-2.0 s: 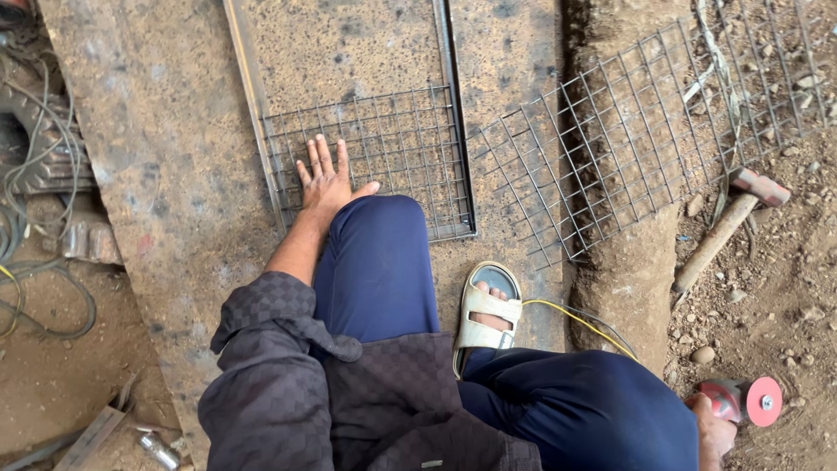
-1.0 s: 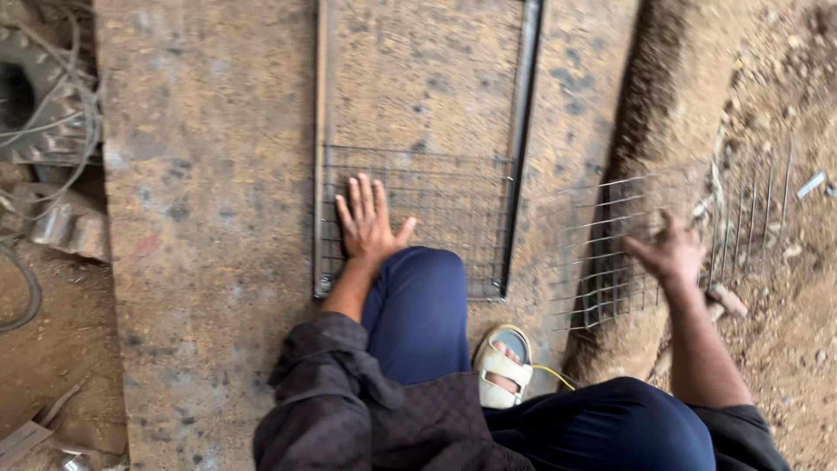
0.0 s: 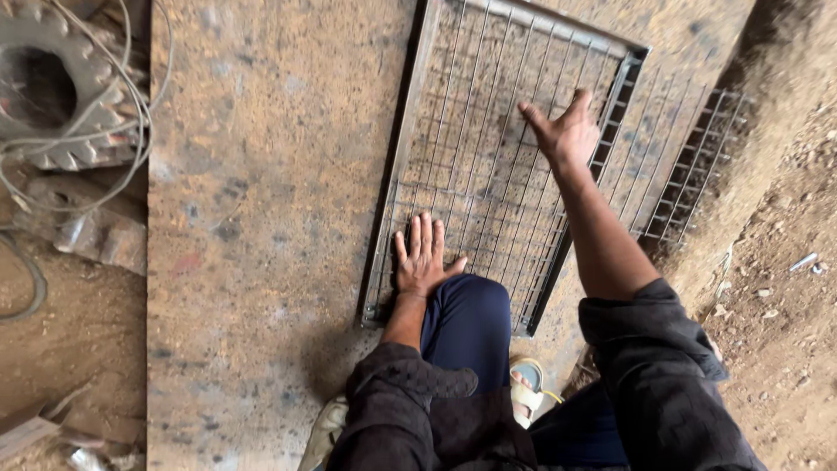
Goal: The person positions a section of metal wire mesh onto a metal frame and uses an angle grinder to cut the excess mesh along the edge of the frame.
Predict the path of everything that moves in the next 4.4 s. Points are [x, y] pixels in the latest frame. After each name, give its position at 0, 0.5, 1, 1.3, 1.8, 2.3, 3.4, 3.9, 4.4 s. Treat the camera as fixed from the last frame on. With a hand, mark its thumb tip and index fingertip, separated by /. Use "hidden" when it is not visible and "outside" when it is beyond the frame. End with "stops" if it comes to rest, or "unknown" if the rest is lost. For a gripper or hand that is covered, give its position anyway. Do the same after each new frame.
long wire mesh sheet: [575, 131] [587, 144] [564, 129] [550, 129] [550, 128] [549, 145] [560, 138] [548, 137] [551, 137]
right hand: [521, 115]/[582, 100] [540, 121]/[594, 110] [513, 112]/[573, 104] [512, 106]/[574, 95] [518, 109]/[580, 91] [515, 123]/[550, 104] [508, 131]/[558, 118] [500, 173]/[549, 117] [518, 170]/[553, 120]

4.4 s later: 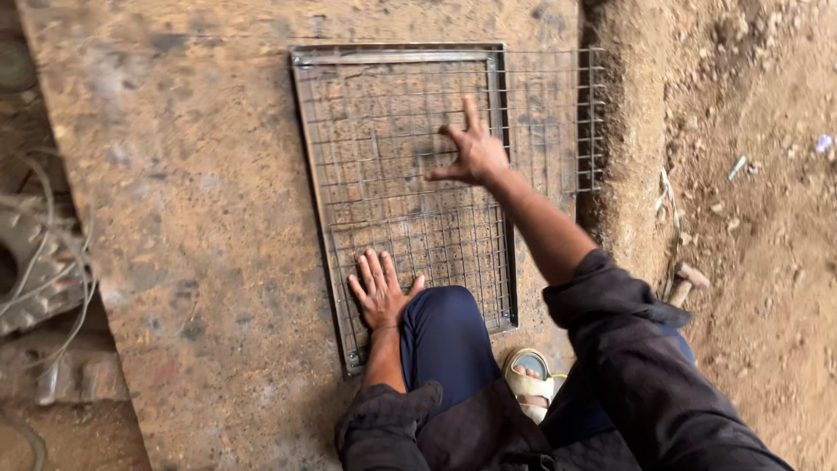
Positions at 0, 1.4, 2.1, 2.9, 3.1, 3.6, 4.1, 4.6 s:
long wire mesh sheet: [455, 131] [528, 95] [509, 112] [455, 126] [454, 127] [450, 133] [450, 138] [459, 139]
right hand: [429, 176]/[442, 119] [565, 76]/[567, 87] [483, 168]/[500, 126] [428, 161]/[445, 133] [429, 161]/[446, 130] [414, 166]/[443, 123] [417, 164]/[446, 122] [426, 162]/[446, 131]

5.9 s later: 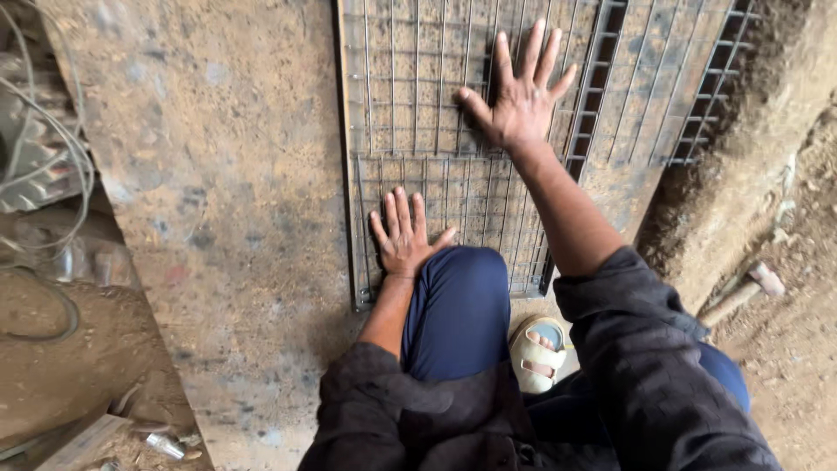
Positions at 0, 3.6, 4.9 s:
long wire mesh sheet: [539, 65] [531, 50] [540, 36]
left hand: [452, 227]/[413, 193] [421, 18]/outside [395, 9]/outside
right hand: [458, 91]/[503, 34] [503, 52]/outside [534, 82]/outside

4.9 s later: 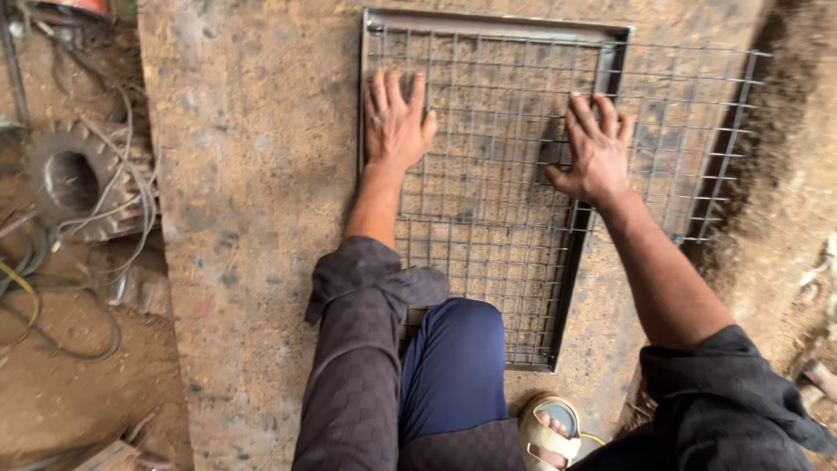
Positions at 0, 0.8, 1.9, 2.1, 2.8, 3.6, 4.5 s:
long wire mesh sheet: [556, 137] [555, 132] [533, 189] hidden hidden hidden hidden
left hand: [432, 112]/[416, 72] [431, 106]/[414, 67] [457, 269]/[447, 224] [458, 282]/[449, 237] [415, 360]/[408, 319] [415, 351]/[410, 323] [415, 349]/[411, 325]
right hand: [552, 174]/[574, 106] [551, 170]/[574, 101] [546, 200]/[571, 195] [521, 313]/[535, 282] [512, 366]/[519, 335] [510, 358]/[518, 330] [469, 359]/[478, 301]

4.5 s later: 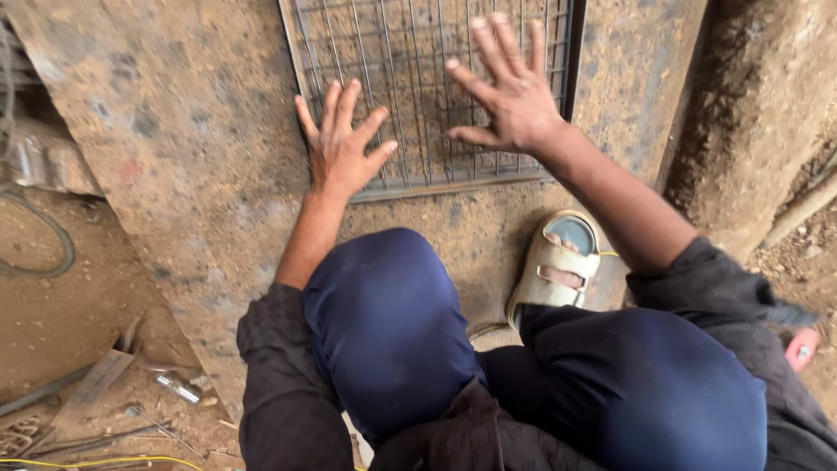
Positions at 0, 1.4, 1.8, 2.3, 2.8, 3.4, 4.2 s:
left hand: [394, 147]/[382, 116] [428, 16]/outside [421, 17]/outside [424, 38]/outside [424, 32]/outside [424, 37]/outside [430, 44]/outside
right hand: [455, 131]/[457, 60] outside outside outside outside outside outside

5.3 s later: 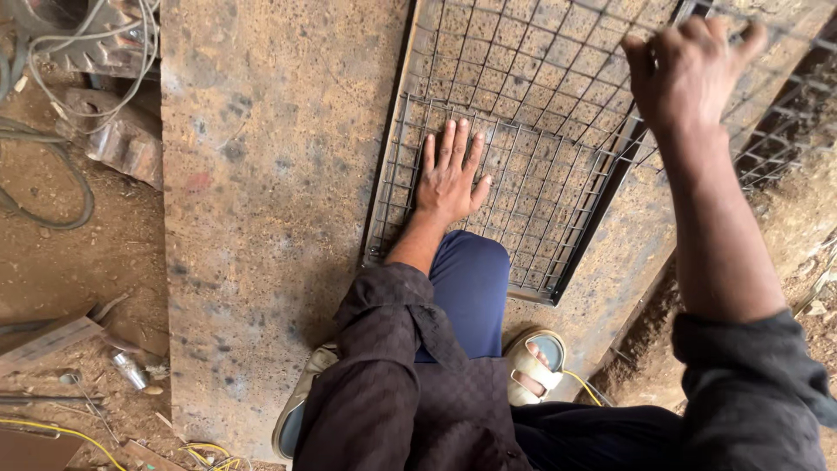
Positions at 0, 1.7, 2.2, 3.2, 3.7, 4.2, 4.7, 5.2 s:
long wire mesh sheet: [647, 59] hidden [751, 73] [661, 35] [668, 31] [653, 24] [650, 59] [650, 59]
left hand: [488, 176]/[480, 131] [497, 176]/[487, 131] [498, 173]/[488, 129] [494, 175]/[485, 132] [492, 173]/[484, 130] [491, 172]/[482, 129] [491, 171]/[482, 128] [498, 149]/[486, 106]

